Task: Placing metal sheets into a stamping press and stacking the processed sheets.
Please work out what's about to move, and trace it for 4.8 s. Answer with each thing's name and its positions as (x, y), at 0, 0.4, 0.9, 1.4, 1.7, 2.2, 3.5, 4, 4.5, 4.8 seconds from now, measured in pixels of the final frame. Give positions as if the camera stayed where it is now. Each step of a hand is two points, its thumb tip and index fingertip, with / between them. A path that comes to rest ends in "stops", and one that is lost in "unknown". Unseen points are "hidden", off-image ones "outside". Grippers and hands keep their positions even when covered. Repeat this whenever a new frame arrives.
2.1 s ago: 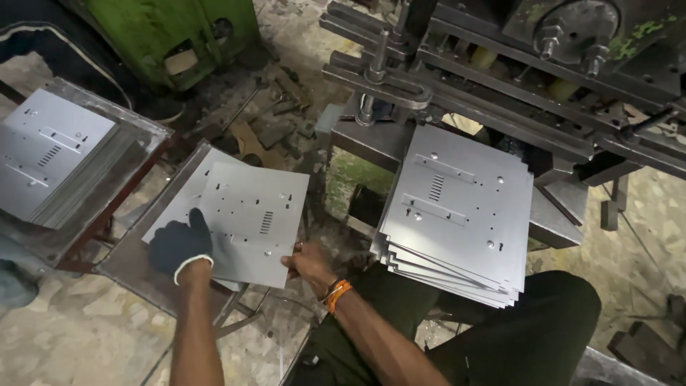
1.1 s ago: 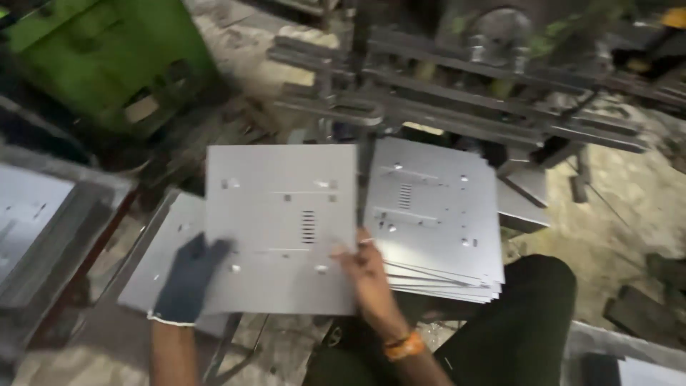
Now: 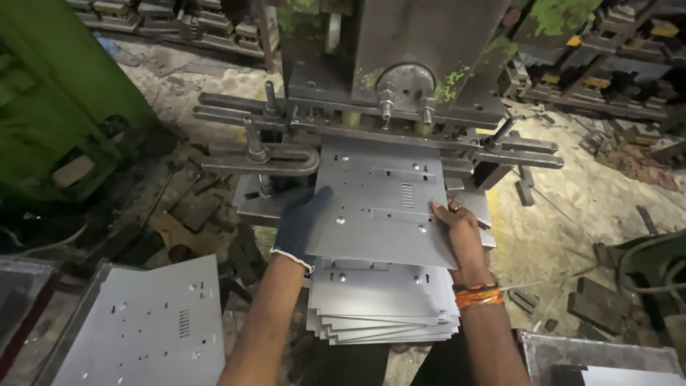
perforated metal sheet: (382, 198) (386, 205) (411, 316) (406, 273) (399, 207) (387, 205) (428, 298) stops
perforated metal sheet: (159, 330) (159, 330) (159, 330) (159, 330) (159, 330) (159, 330) (159, 330) (165, 339) (307, 294) (397, 223)
left hand: (328, 194)/(332, 194) (326, 192)/(330, 188) (308, 238)/(362, 237) (362, 259)/(372, 242) (351, 192)/(360, 184) (343, 180)/(353, 174) (204, 257)/(199, 248) outside (246, 308)/(250, 285) (347, 220)/(347, 210)
right hand: (435, 203)/(433, 205) (434, 202)/(433, 202) (393, 241)/(389, 199) (423, 237)/(441, 200) (449, 208)/(442, 207) (437, 202)/(436, 205) (345, 253)/(343, 231) (214, 373)/(212, 356) (370, 301)/(371, 293) (454, 217)/(446, 205)

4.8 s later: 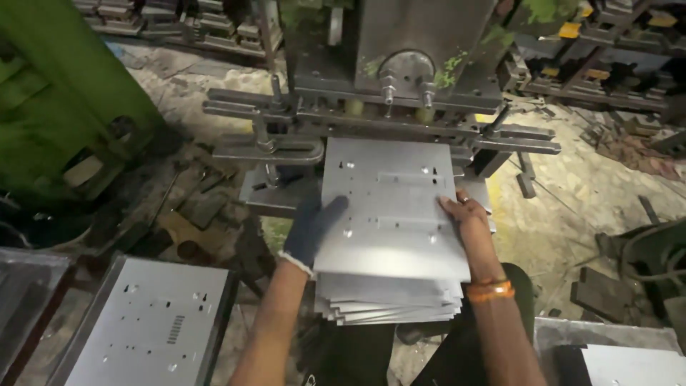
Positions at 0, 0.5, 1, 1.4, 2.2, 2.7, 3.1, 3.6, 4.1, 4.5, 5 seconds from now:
perforated metal sheet: (391, 206) (388, 186) (389, 189) (396, 212) (410, 213) (393, 184) (391, 187) (381, 229) stops
perforated metal sheet: (148, 327) (148, 327) (148, 327) (148, 327) (148, 327) (148, 327) (148, 327) (148, 327) (167, 316) (163, 322) (160, 322)
left hand: (343, 203)/(344, 194) (341, 171)/(345, 171) (341, 171)/(345, 171) (327, 181)/(351, 174) (374, 204)/(383, 193) (349, 162)/(356, 159) (349, 162)/(356, 160) (270, 196)/(267, 191) (128, 322)/(95, 332) (153, 330)/(93, 349) (131, 325)/(78, 347)
right hand: (445, 199)/(439, 188) (438, 180)/(433, 177) (439, 179)/(435, 174) (432, 197)/(438, 184) (457, 203)/(459, 192) (442, 176)/(439, 183) (439, 176)/(434, 172) (446, 189)/(454, 172) (230, 339)/(231, 327) (227, 349)/(236, 340) (222, 354)/(222, 355)

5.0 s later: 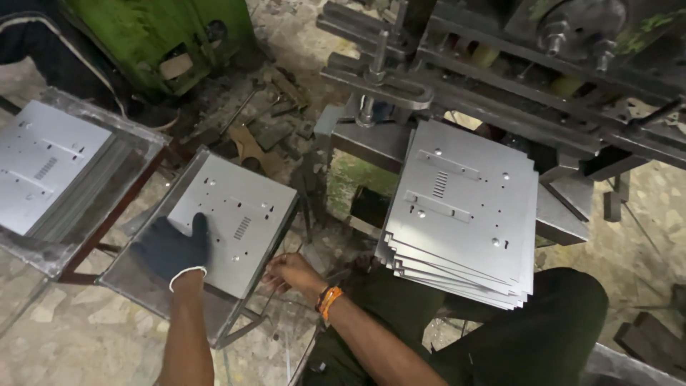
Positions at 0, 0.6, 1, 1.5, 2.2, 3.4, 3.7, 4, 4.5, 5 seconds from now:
perforated metal sheet: (225, 221) (240, 226) (235, 227) (225, 227) (485, 205) (498, 158) (500, 160) (486, 201) (504, 223) (499, 162)
left hand: (201, 215)/(155, 218) (196, 219)/(176, 241) (163, 216)/(150, 245) (168, 224)/(161, 245) (430, 205)/(434, 202) (454, 129)/(456, 133) (457, 129)/(464, 130) (453, 145)/(479, 147) (493, 199)/(501, 189) (476, 128)/(490, 124)
right hand: (270, 269)/(268, 269) (275, 269)/(271, 265) (279, 264)/(279, 262) (274, 267)/(275, 265) (543, 225)/(536, 220) (565, 161)/(555, 162) (560, 160)/(561, 165) (544, 180)/(550, 152) (520, 214)/(555, 173) (575, 183)/(570, 173)

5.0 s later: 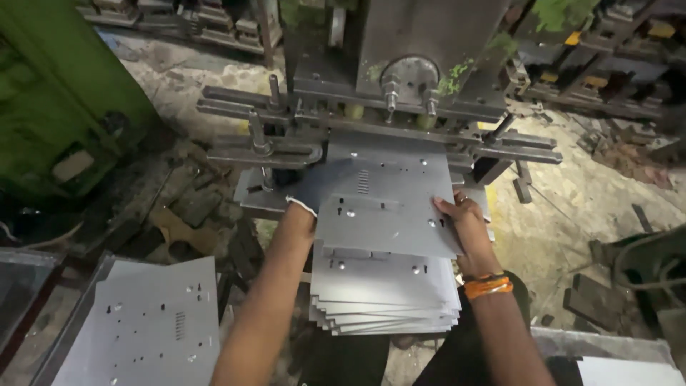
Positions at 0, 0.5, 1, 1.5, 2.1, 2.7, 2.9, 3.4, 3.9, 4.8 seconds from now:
perforated metal sheet: (388, 191) (382, 190) (381, 190) (381, 232) stops
perforated metal sheet: (155, 330) (155, 330) (155, 330) (155, 330) (147, 341) (150, 339) (150, 334) (311, 260) (387, 194) (378, 192)
left hand: (349, 171)/(363, 163) (342, 164)/(350, 158) (272, 210)/(284, 205) (236, 229)/(247, 228) (98, 346)/(50, 368) (74, 357)/(65, 385) (82, 347)/(74, 376) (242, 286)/(231, 248) (333, 186)/(341, 185) (325, 181)/(326, 185)
right hand: (437, 199)/(433, 191) (432, 198)/(428, 190) (429, 197)/(429, 194) (429, 222)/(447, 198) (209, 356)/(207, 352) (213, 361)/(215, 364) (216, 362)/(217, 357) (361, 284)/(368, 262) (443, 209)/(438, 205) (434, 204)/(429, 197)

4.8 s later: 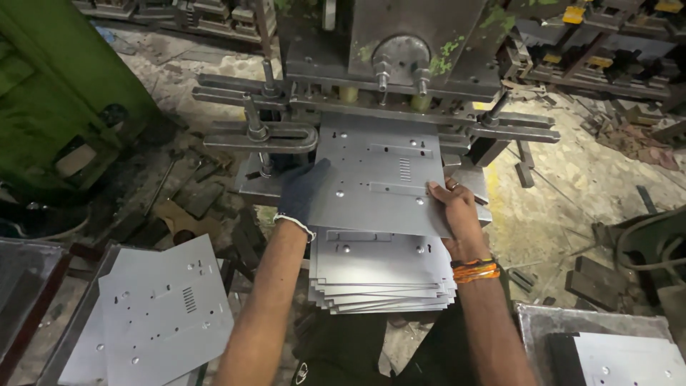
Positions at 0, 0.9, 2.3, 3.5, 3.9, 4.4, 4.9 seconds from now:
perforated metal sheet: (378, 176) (395, 256) (383, 174) (384, 239) (382, 235) (380, 232) (368, 234)
stack of notched metal sheets: (382, 267) (382, 267) (382, 267) (385, 256) (383, 249) (381, 245) (364, 248)
left hand: (326, 164)/(327, 168) (313, 193)/(358, 190) (336, 162)/(340, 165) (333, 242)/(321, 219) (323, 259)/(310, 236) (291, 284)/(299, 265) (310, 343)/(315, 323)
right hand: (431, 184)/(426, 178) (387, 213)/(384, 165) (437, 176)/(445, 182) (440, 234)/(435, 230) (447, 269)/(444, 253) (444, 262)/(444, 247) (434, 264)/(447, 248)

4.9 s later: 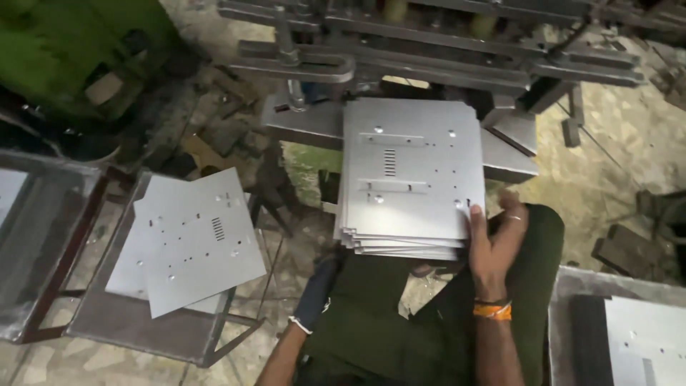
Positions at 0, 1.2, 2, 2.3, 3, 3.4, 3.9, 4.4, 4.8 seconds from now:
perforated metal sheet: (413, 166) (479, 149) stops
perforated metal sheet: (199, 239) (152, 226) (240, 209) (377, 167) (431, 104) (425, 102) (429, 106) (432, 144) (439, 178)
stack of notched metal sheets: (411, 179) (482, 168) stops
left hand: (329, 277)/(336, 258) (203, 230)/(163, 222) (198, 220)/(207, 240) (322, 187)/(329, 177) (372, 94)/(375, 100) (364, 91)/(368, 94) (368, 93)/(369, 96) (360, 126)/(389, 118) (390, 157)/(404, 141)
right hand: (475, 208)/(491, 193) (259, 248)/(263, 234) (295, 250)/(293, 232) (440, 197)/(446, 193) (493, 135)/(485, 121) (485, 131)/(476, 124) (488, 134)/(480, 126) (486, 155)/(492, 133) (414, 148)/(433, 88)

